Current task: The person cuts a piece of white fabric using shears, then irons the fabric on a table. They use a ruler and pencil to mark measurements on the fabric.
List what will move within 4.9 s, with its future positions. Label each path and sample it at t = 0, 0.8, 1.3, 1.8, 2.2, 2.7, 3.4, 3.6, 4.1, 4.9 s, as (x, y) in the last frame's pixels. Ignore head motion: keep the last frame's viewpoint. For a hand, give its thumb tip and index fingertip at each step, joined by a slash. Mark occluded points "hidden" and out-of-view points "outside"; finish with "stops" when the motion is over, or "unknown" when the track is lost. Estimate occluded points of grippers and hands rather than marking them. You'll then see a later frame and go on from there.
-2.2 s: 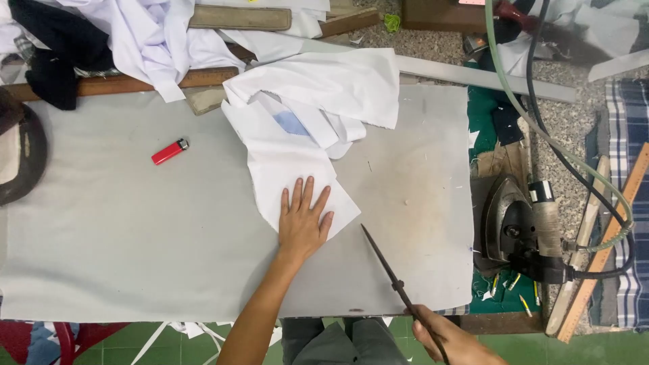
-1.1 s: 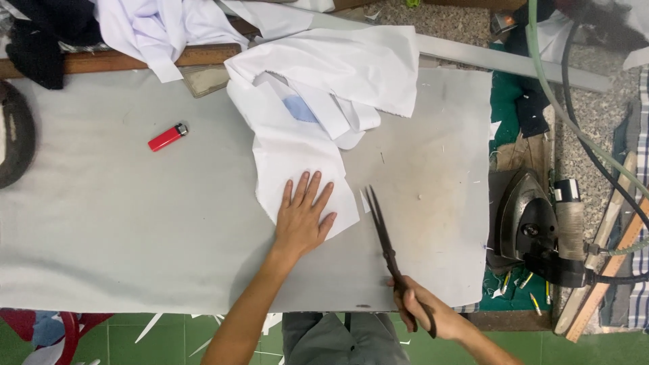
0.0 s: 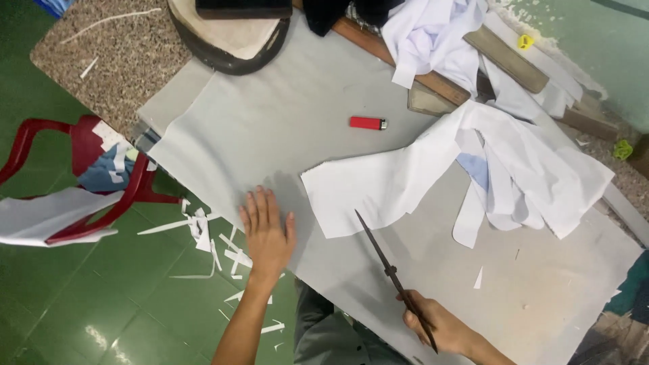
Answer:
large black tailor's shears: (392, 274) (374, 280) (374, 278) (370, 264) (371, 264) (460, 161) (478, 143) (488, 152) (499, 231) (392, 236)
long white fabric remnant: (446, 152) (446, 152) (446, 152) (446, 152) (446, 152) (445, 154) (434, 146) (443, 168) (472, 209) (474, 206)
left hand: (290, 214)/(268, 191) (324, 224)/(316, 202) (324, 224)/(316, 202) (323, 225)/(316, 202) (323, 224)/(316, 202) (354, 233)/(340, 205) (361, 204)/(354, 184) (366, 221)/(361, 196) (371, 242)/(368, 208) (323, 234)/(320, 235)
right hand: (405, 313)/(394, 308) (381, 312)/(371, 311) (379, 310)/(375, 314) (378, 294)/(370, 296) (379, 294)/(376, 299) (413, 189)/(448, 186) (423, 153)/(443, 159) (434, 179)/(465, 178) (467, 263)/(493, 255) (383, 268)/(400, 258)

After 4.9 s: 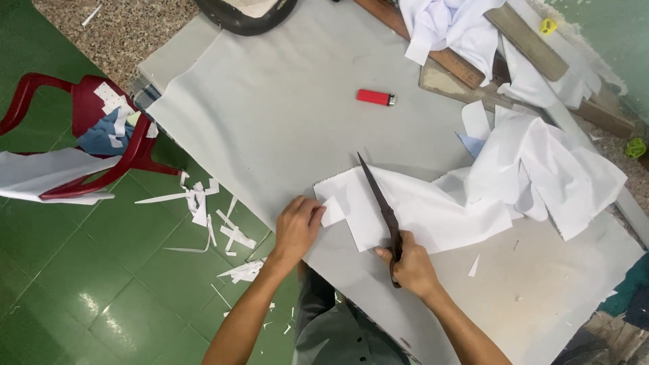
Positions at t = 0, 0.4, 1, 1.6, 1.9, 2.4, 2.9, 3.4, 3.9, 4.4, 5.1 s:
large black tailor's shears: (390, 218) (369, 201) (360, 182) (385, 297) (368, 277) (360, 266) (360, 267) (357, 250) (354, 243) (369, 253) (448, 239)
small white fabric cutout: hidden hidden hidden hidden hidden hidden hidden hidden (330, 199) (331, 199) (360, 198)
left hand: (321, 209)/(318, 210) (325, 197)/(318, 199) (341, 225)/(335, 196) (343, 228)/(333, 194) (344, 228)/(332, 194) (343, 229)/(331, 195) (343, 228)/(331, 194) (343, 229)/(331, 195) (342, 229)/(331, 194) (333, 215)/(329, 194) (365, 192)/(370, 186)
right hand: (379, 249)/(397, 241) (355, 234)/(377, 227) (345, 214)/(366, 204) (385, 335)/(389, 329) (378, 308)/(364, 308) (363, 297)/(353, 297) (356, 298)/(355, 301) (356, 280)/(352, 282) (351, 273)/(351, 276) (369, 298)/(366, 288) (384, 248)/(405, 248)

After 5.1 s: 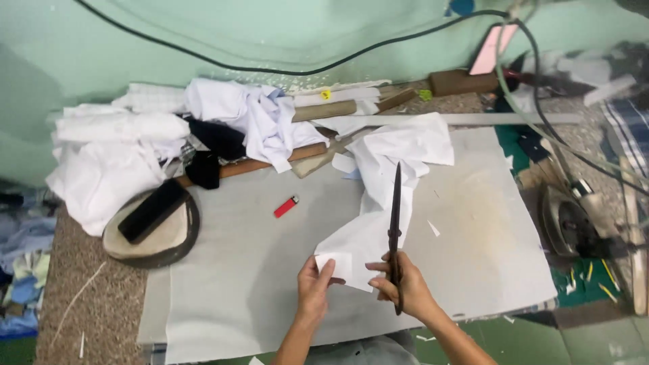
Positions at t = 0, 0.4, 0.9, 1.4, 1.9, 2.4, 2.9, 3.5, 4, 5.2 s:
large black tailor's shears: (393, 236) (437, 238) (469, 251) (391, 319) (390, 303) (429, 270) (437, 246) (450, 237) (424, 252) (374, 297)
small white fabric cutout: (335, 266) (364, 273) (385, 276) (341, 200) (353, 218) (357, 238) (375, 280) (360, 264) (330, 237) (334, 238)
left hand: (332, 261)/(333, 254) (361, 271)/(364, 262) (398, 279)/(395, 275) (347, 200)/(357, 193) (359, 218)/(371, 209) (373, 258)/(369, 268) (365, 283)/(360, 286) (362, 269)/(366, 269) (334, 244)/(339, 240) (341, 243)/(348, 251)
right hand: (371, 279)/(383, 264) (388, 275)/(406, 263) (412, 283)/(433, 270) outside/(373, 344) (416, 346)/(375, 329) (414, 315)/(410, 297) (390, 295)/(408, 275) (398, 280)/(415, 266) (398, 301)/(398, 278) (376, 346)/(371, 333)

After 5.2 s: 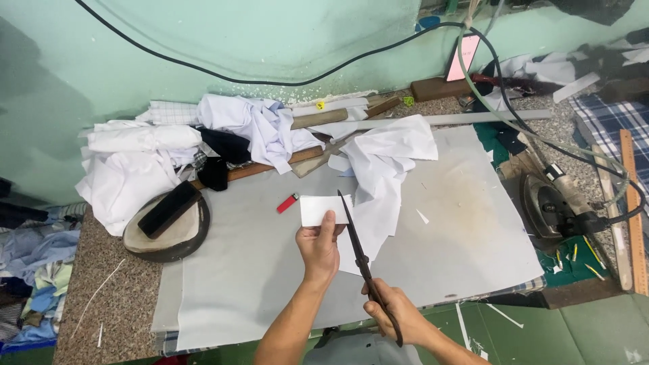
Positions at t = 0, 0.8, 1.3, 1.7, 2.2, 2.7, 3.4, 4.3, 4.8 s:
large black tailor's shears: (363, 265) (404, 209) (355, 262) (352, 260) (358, 257) (360, 255) (366, 253) (461, 199) (462, 205)
small white fabric cutout: (324, 210) (357, 236) (327, 207) (327, 214) (331, 214) (337, 218) (333, 211) (390, 143) (400, 109)
left hand: (330, 212)/(337, 220) (347, 234)/(348, 240) (319, 208)/(323, 218) (323, 215)/(319, 233) (325, 213)/(320, 229) (333, 218)/(331, 229) (331, 215)/(322, 224) (388, 147)/(381, 154) (398, 114)/(395, 118)
right hand: (365, 303)/(363, 299) (370, 243)/(381, 229) (360, 304)/(346, 284) (357, 301)/(347, 286) (359, 292)/(365, 293) (366, 296)/(358, 284) (371, 287)/(374, 286) (453, 219)/(467, 210) (452, 223)/(467, 216)

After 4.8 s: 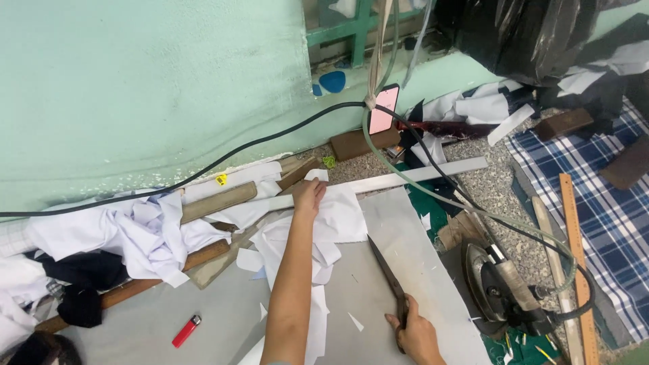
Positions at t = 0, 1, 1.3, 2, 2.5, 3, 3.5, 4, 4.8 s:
large black tailor's shears: (398, 291) (397, 273) stops
long white fabric remnant: (314, 269) (293, 289) (309, 317) (317, 305) outside (242, 364) outside outside outside
red lighter: (187, 331) (187, 331) (187, 331) (211, 242) (268, 161) stops
left hand: (317, 177)/(314, 182) outside outside (209, 264)/(183, 242) (266, 309)/(274, 303) outside/(230, 352) outside outside outside
right hand: (388, 315)/(405, 297) (304, 305)/(307, 297) (336, 322)/(333, 313) (340, 334)/(347, 330) outside outside outside outside outside

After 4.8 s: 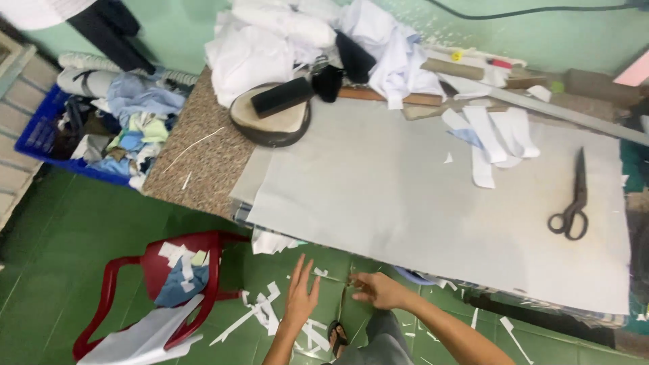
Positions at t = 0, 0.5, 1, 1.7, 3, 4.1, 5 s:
large folded white cloth: (248, 63) (248, 63) (248, 63) (227, 15) (436, 87) (408, 102) (367, 143)
white fabric strip with rounded end: (482, 164) (482, 164) (482, 164) (482, 164) (482, 164) (479, 166) (500, 151)
light blue fabric scrap: (467, 136) (467, 136) (467, 136) (467, 136) (467, 136) (467, 136) (452, 129)
left hand: (318, 279)/(313, 261) (375, 199)/(366, 179) (295, 135)/(279, 116) (293, 135)/(282, 122) (374, 201)/(358, 188) (355, 159)/(354, 151) (413, 178)/(408, 156)
right hand: (353, 298)/(348, 277) (419, 201)/(427, 179) (325, 97)/(325, 85) (242, 5)/(244, 9) (453, 182)/(463, 167) (477, 176)/(490, 159) (451, 131)/(451, 128)

